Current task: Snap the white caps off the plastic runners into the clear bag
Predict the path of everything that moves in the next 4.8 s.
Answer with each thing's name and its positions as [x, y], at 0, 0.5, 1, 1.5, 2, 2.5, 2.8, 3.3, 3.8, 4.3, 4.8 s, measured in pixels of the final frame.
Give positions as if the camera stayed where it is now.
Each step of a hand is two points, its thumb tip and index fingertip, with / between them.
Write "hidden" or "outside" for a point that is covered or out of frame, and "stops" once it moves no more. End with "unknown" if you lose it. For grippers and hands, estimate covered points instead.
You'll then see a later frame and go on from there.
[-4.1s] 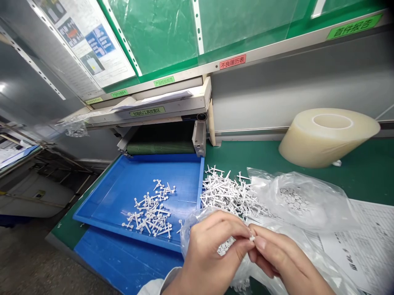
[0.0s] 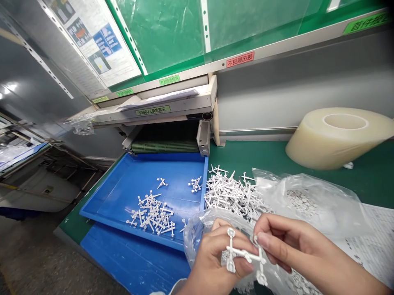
white plastic runner with caps: [245, 255] [245, 263] [240, 253] [229, 233] [232, 241] [205, 224] [203, 228] [209, 237] [217, 238] [218, 232] [223, 243]
left hand: [257, 261]/[265, 259] [257, 275]/[262, 281] [252, 260]/[256, 276] [230, 233]/[239, 235] [224, 235]/[239, 228] [202, 226]/[205, 230] [201, 229]/[205, 229] [209, 235]/[213, 237] [216, 239]/[220, 240] [215, 234]/[220, 240] [210, 239]/[219, 235]
right hand: [252, 231]/[267, 256] [257, 233]/[263, 265] [252, 255]/[259, 264] [239, 247]/[247, 268] [238, 235]/[246, 259] [238, 223]/[239, 238] [226, 231]/[244, 251] [220, 226]/[219, 239] [223, 235]/[229, 243] [224, 244]/[230, 258] [229, 245]/[234, 265]

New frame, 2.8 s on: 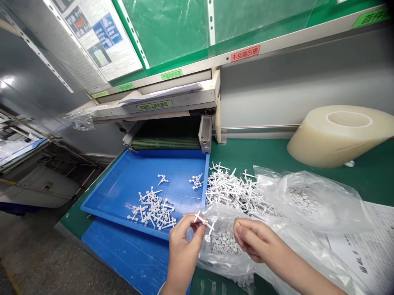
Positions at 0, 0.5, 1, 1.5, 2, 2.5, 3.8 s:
clear bag with a few white caps: [310, 201] [310, 201] [310, 201] [310, 201] [310, 201] [310, 201] outside
white plastic runner with caps: [205, 223] [211, 232] [219, 233] [221, 227] [226, 238] hidden hidden
left hand: [203, 224]/[207, 224] [211, 230]/[215, 232] [219, 234]/[223, 235] [217, 229]/[222, 234] [212, 233]/[222, 230] [209, 185]/[215, 189] [331, 138]/[345, 135]
right hand: [228, 226]/[246, 246] [223, 221]/[222, 234] [225, 229]/[232, 238] [227, 239]/[232, 252] [231, 239]/[236, 259] [342, 216]/[357, 243] unknown

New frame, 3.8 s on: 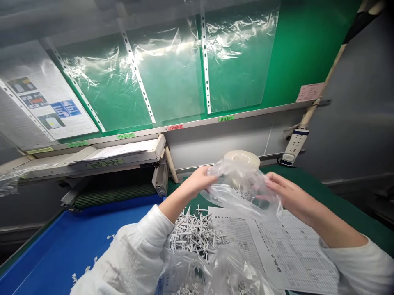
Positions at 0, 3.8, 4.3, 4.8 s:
clear bag with a few white caps: [241, 187] hidden outside outside

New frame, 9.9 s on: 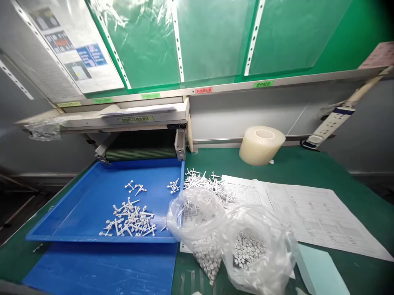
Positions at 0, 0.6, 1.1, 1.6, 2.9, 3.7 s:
clear rolled-rim bag of white caps: [198, 231] [198, 231] [208, 247] [208, 235] [201, 242] [199, 228]
wide clear bag of white caps: [254, 250] [254, 250] [254, 250] [254, 250] [243, 254] [239, 253]

